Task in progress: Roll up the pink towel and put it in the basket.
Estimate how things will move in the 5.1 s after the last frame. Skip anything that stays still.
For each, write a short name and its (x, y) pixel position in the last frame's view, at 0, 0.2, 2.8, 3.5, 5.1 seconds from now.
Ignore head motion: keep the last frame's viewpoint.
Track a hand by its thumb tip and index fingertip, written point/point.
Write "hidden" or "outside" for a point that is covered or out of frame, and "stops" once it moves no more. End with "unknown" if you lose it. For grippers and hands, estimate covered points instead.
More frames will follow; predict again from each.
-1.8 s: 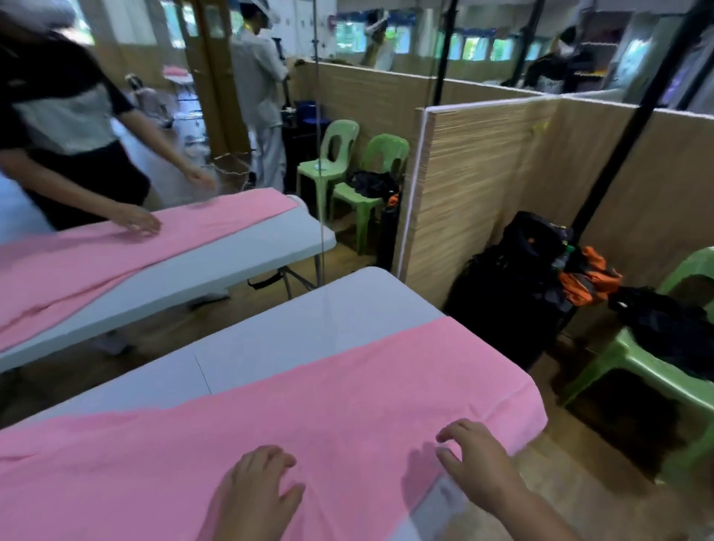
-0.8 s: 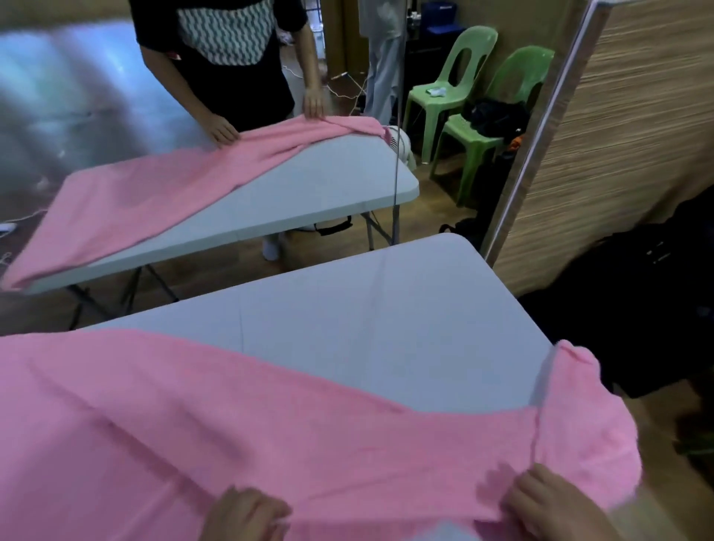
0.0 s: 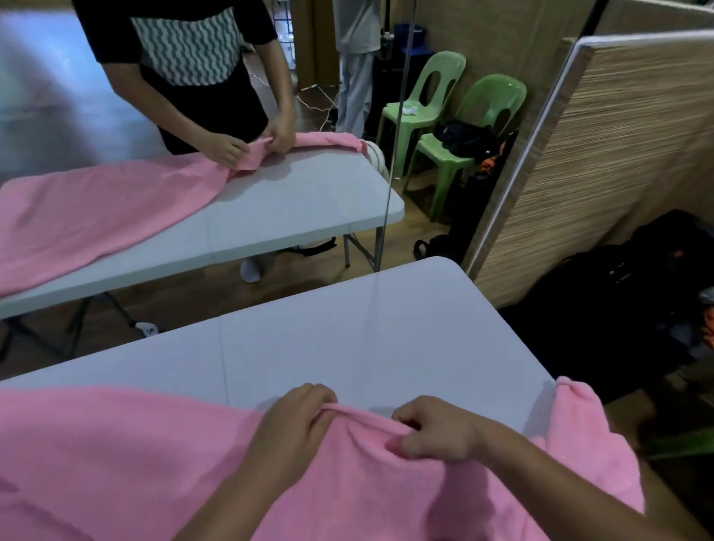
pink towel: (245, 463) (241, 465) (252, 419) (248, 418) (264, 417)
left hand: (333, 406)/(336, 407) (331, 383)/(342, 380) (273, 504)/(278, 507) (314, 515)/(320, 503) (310, 471)/(312, 474)
right hand: (397, 449)/(415, 446) (383, 427)/(397, 422) (516, 380)/(511, 367) (363, 510)/(355, 478) (515, 410)/(509, 394)

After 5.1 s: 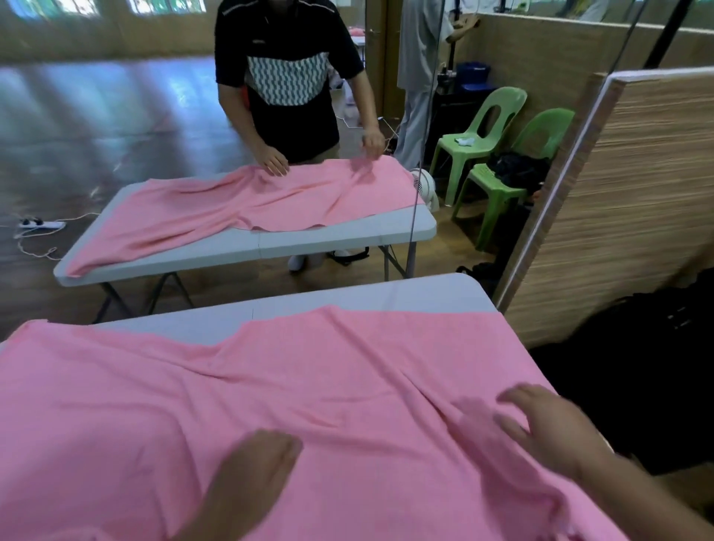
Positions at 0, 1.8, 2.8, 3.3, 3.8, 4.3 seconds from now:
pink towel: (284, 407) (320, 416) (336, 423) (264, 412) (196, 402) (205, 370)
left hand: (296, 427)/(300, 435) outside outside unknown
right hand: (494, 412)/(494, 399) (567, 527)/(543, 501) outside unknown

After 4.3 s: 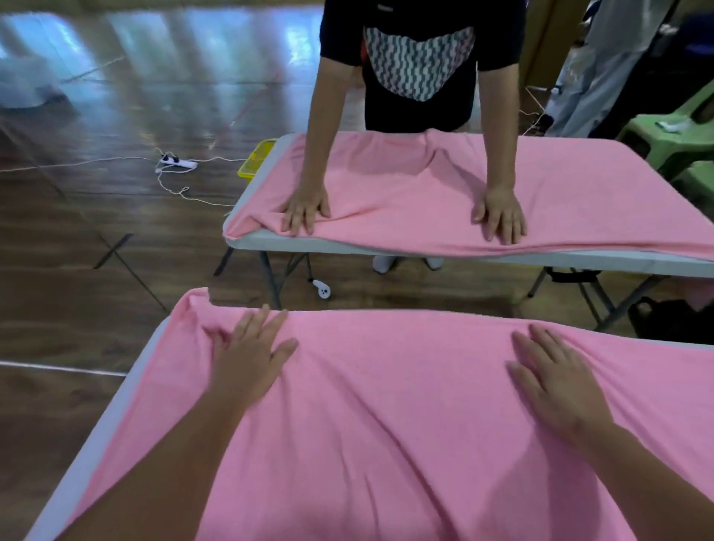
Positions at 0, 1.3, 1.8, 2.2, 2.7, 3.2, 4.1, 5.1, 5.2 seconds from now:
pink towel: (430, 424) hidden hidden hidden (249, 531) (238, 498) (277, 503) (288, 498) (289, 500)

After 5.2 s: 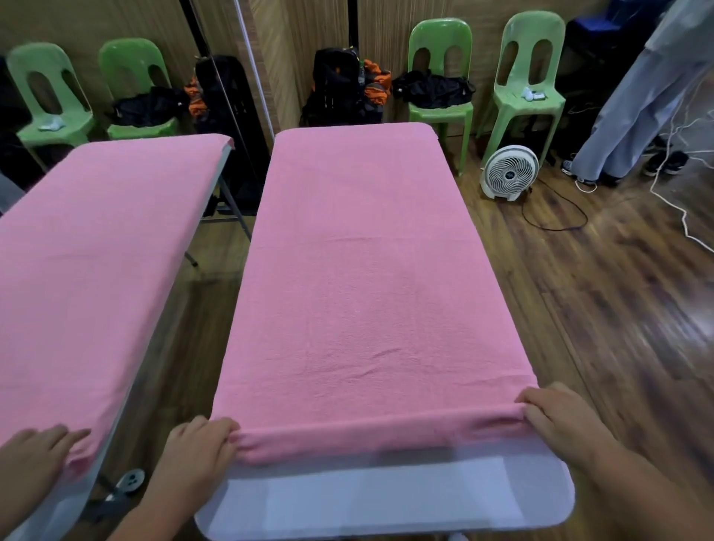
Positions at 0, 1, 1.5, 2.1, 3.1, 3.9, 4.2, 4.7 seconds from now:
pink towel: (363, 284) (367, 288) (364, 289) (365, 303) (372, 299) (372, 304) (374, 312) (375, 312)
left hand: (227, 437)/(235, 434) (252, 428)/(259, 404) (245, 403)/(248, 392) (251, 425)/(258, 426) (271, 421)/(275, 397) (278, 421)/(277, 391) (266, 407)/(272, 405) (270, 396)/(279, 381)
right hand: (528, 405)/(525, 410) (505, 416)/(492, 393) (497, 376)/(490, 370) (507, 397)/(513, 409) (490, 407)/(481, 383) (486, 419)/(474, 383) (485, 386)/(478, 383) (480, 398)/(469, 374)

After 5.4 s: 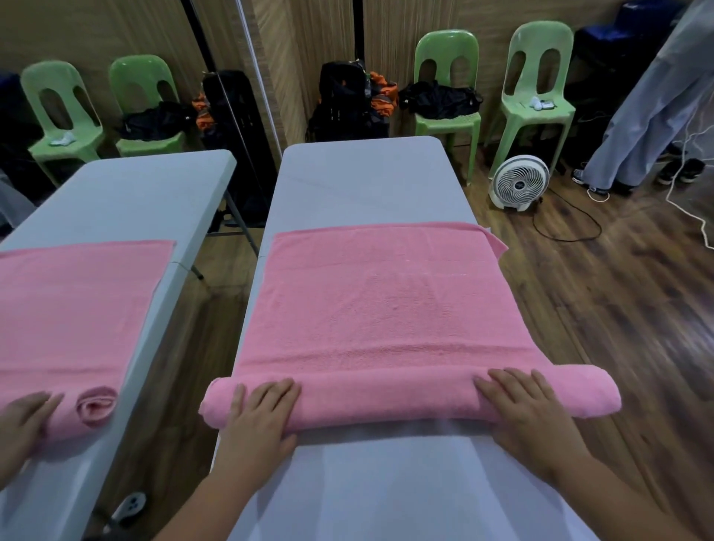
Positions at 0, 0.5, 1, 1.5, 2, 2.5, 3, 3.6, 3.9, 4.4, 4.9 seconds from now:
pink towel: (390, 346) (393, 355) (397, 381) (397, 369) (402, 384) (401, 412) (401, 411) (401, 381) (401, 360) (388, 334) (395, 399)
left hand: (286, 440)/(290, 405) (288, 406)/(289, 388) (282, 437)/(285, 429) (292, 435)/(294, 403) (292, 372)/(294, 369) (303, 419)/(305, 411) (295, 394)/(301, 390) (300, 384)/(309, 363) (301, 381)/(301, 345) (350, 374)/(330, 372) (356, 436)/(362, 343)
right hand: (505, 440)/(484, 394) (496, 395)/(484, 378) (496, 429)/(479, 402) (486, 423)/(475, 387) (478, 373)/(472, 369) (488, 405)/(489, 407) (477, 382)/(467, 376) (484, 392)/(472, 378) (500, 375)/(489, 341) (431, 401)/(448, 372) (448, 423)/(402, 371)

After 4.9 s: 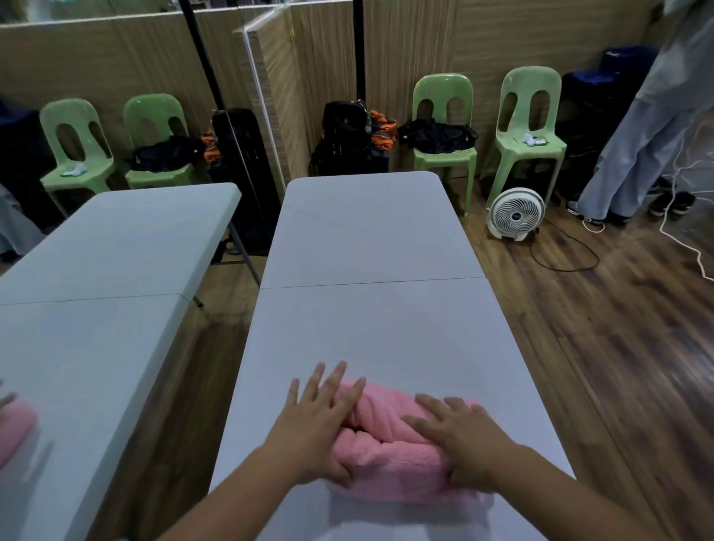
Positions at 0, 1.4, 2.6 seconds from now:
pink towel: (396, 441) outside outside
left hand: (356, 481)/(363, 380) outside outside
right hand: (452, 467)/(404, 410) outside outside

